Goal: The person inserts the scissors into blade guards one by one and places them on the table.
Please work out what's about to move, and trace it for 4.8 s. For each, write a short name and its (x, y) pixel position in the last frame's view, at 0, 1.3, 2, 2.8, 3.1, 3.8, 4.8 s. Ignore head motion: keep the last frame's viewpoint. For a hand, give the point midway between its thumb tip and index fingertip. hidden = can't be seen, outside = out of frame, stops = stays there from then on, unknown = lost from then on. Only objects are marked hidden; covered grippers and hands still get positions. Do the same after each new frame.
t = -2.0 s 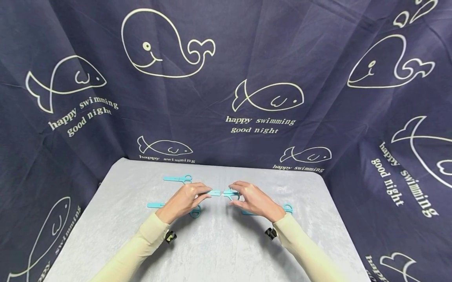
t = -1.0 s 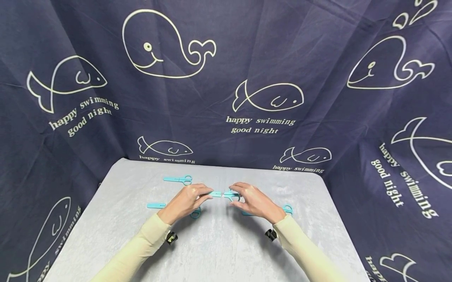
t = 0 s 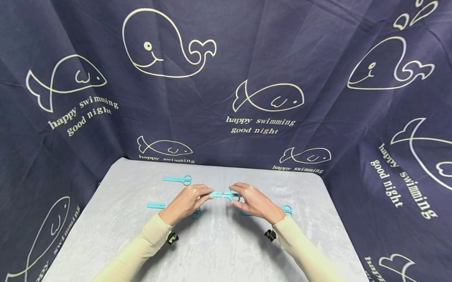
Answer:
left hand: (217, 196) (219, 195) (220, 196) (221, 198) (220, 198) (219, 197) (205, 195)

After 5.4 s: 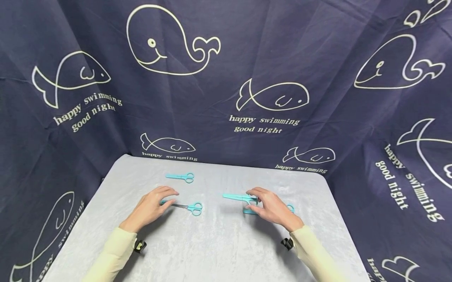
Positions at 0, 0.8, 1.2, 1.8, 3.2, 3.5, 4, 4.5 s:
turquoise-handled scissors: (245, 199) (260, 195) (265, 190) (272, 185) stops
turquoise blade guard: (232, 197) (247, 193) (252, 188) (261, 183) stops
left hand: (179, 199) (164, 205) stops
right hand: (250, 201) (266, 197) (272, 192) (277, 186) stops

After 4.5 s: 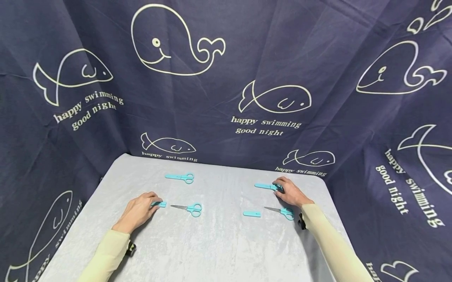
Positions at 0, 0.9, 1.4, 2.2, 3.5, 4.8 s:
turquoise blade guard: (159, 204) (157, 206) (157, 206) (158, 204) (158, 200) (169, 193)
left hand: (164, 206) (161, 208) (160, 207) (163, 206) (163, 201) (174, 194)
right hand: (278, 188) (270, 186) (252, 189) (228, 196) (202, 206) (196, 212)

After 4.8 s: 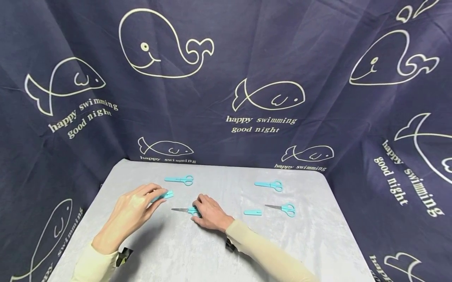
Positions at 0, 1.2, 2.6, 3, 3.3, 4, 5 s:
turquoise blade guard: (165, 196) (167, 197) (172, 202) (173, 203) (173, 203) (177, 200) (188, 197)
turquoise-handled scissors: (190, 210) (201, 215) (218, 210) (223, 208) (225, 207) (235, 205) (233, 201)
left hand: (170, 196) (171, 198) (177, 203) (177, 204) (178, 203) (183, 199) (192, 198)
right hand: (196, 213) (207, 219) (224, 214) (228, 212) (231, 210) (239, 208) (238, 203)

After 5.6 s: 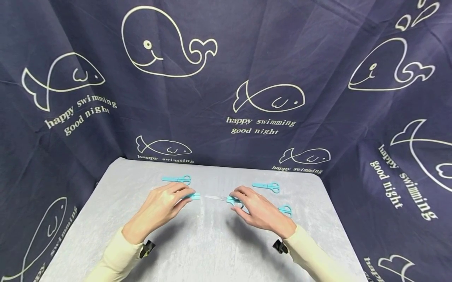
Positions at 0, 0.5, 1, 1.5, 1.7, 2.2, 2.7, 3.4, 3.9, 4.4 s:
turquoise blade guard: (192, 197) (195, 197) (196, 196) (196, 197) (196, 197) (198, 199) (198, 200) (200, 201) stops
left hand: (196, 197) (199, 198) (200, 198) (201, 198) (201, 199) (202, 200) (202, 202) (204, 203) stops
right hand: (234, 202) (234, 203) (234, 203) (233, 204) (233, 204) (232, 204) (231, 205) (228, 205) stops

